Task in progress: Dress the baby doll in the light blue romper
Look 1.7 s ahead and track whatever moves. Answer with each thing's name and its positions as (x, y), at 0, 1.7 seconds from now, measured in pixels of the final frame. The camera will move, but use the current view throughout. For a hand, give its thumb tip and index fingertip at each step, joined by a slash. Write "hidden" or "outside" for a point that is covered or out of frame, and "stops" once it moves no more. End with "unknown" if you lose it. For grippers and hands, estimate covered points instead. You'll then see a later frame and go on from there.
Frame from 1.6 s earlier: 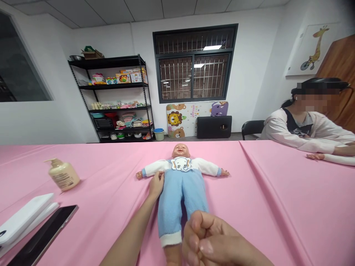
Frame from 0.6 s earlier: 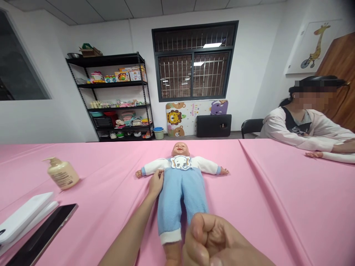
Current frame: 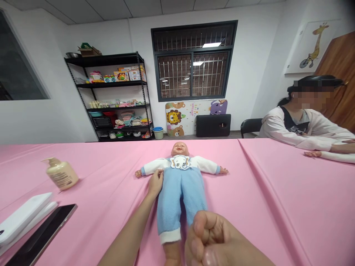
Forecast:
right hand: outside/(193, 239) outside/(195, 264)

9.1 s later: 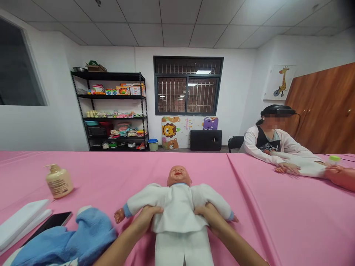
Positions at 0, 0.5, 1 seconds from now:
baby doll: (180, 218) (178, 202) (177, 192)
left hand: (163, 210)/(167, 202) (165, 193)/(166, 191) (160, 181)/(158, 185)

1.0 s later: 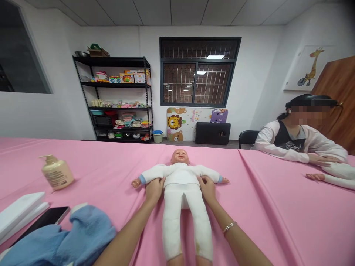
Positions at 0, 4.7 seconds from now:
light blue romper: (69, 239) (179, 235)
left hand: (164, 178)/(162, 182) (177, 201)/(175, 193)
right hand: (198, 176)/(199, 180) (195, 229)/(186, 218)

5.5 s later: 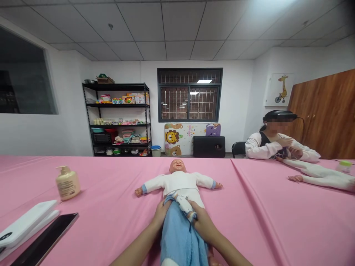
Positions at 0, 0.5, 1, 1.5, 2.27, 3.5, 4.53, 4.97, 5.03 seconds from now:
light blue romper: (182, 233) (179, 236) (183, 242) (180, 235) (181, 219) (184, 229) (191, 223) (186, 224) (186, 223)
right hand: (189, 214)/(183, 202) (189, 223)/(183, 199) unknown

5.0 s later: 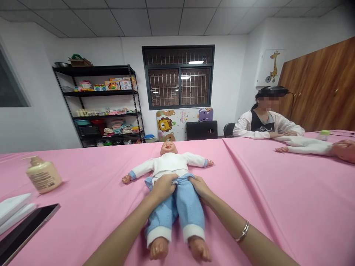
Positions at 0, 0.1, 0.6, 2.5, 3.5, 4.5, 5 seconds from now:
baby doll: (172, 173) (172, 173) (172, 174) (174, 183) (179, 187) stops
light blue romper: (176, 201) (176, 201) (173, 192) (177, 201) (182, 204) (182, 207) (183, 208)
left hand: (174, 187)/(182, 183) (173, 184)/(181, 180) (162, 176)/(163, 171) (156, 176)/(156, 174) (154, 198)/(158, 195) (156, 173)/(153, 178) unknown
right hand: (187, 177)/(184, 181) (187, 176)/(184, 181) (189, 175)/(185, 171) (188, 172)/(186, 174) (194, 170)/(188, 171) unknown

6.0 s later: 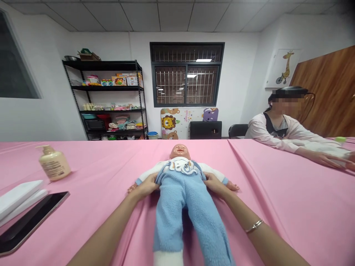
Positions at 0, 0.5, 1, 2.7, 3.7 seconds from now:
left hand: (164, 189)/(167, 180) (163, 183)/(164, 185) (155, 172)/(155, 167) (168, 175)/(168, 164) (167, 175)/(168, 165)
right hand: (197, 182)/(195, 181) (226, 180)/(221, 183) (203, 169)/(202, 168) (141, 163)/(143, 154) (168, 160)/(168, 159)

